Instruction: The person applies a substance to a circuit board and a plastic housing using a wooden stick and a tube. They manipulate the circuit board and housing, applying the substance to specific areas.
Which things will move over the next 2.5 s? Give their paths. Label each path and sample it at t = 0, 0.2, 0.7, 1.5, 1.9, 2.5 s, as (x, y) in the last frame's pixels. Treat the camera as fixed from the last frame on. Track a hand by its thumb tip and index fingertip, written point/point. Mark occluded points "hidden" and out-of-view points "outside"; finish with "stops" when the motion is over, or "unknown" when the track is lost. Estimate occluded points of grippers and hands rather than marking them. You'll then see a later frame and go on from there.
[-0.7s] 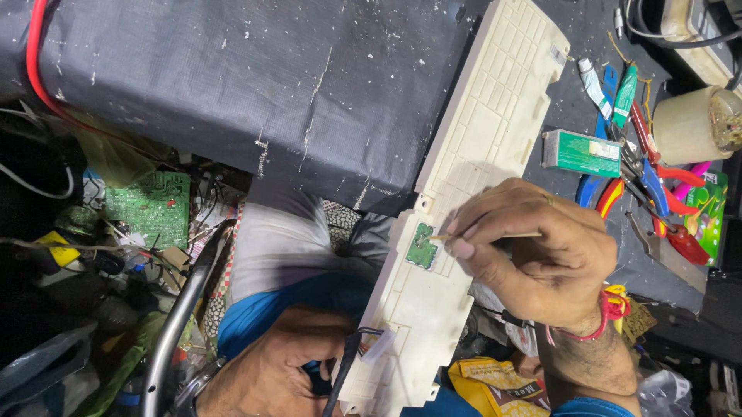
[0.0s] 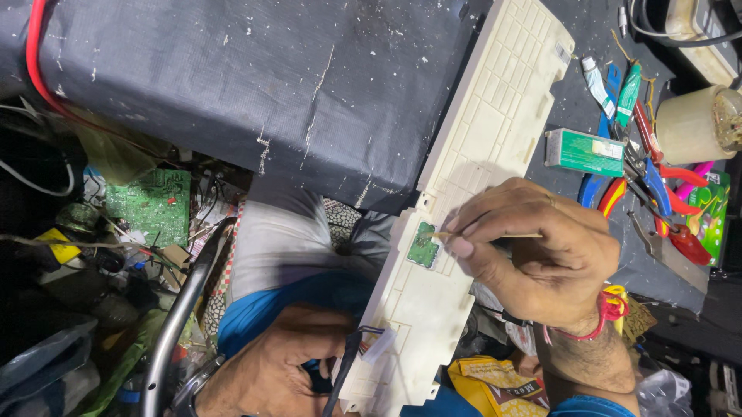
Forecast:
left hand: (362, 404)/(379, 354) (360, 407)/(382, 353) (363, 401)/(382, 354) (362, 404)/(381, 352) (357, 407)/(362, 370) (346, 405)/(365, 363)

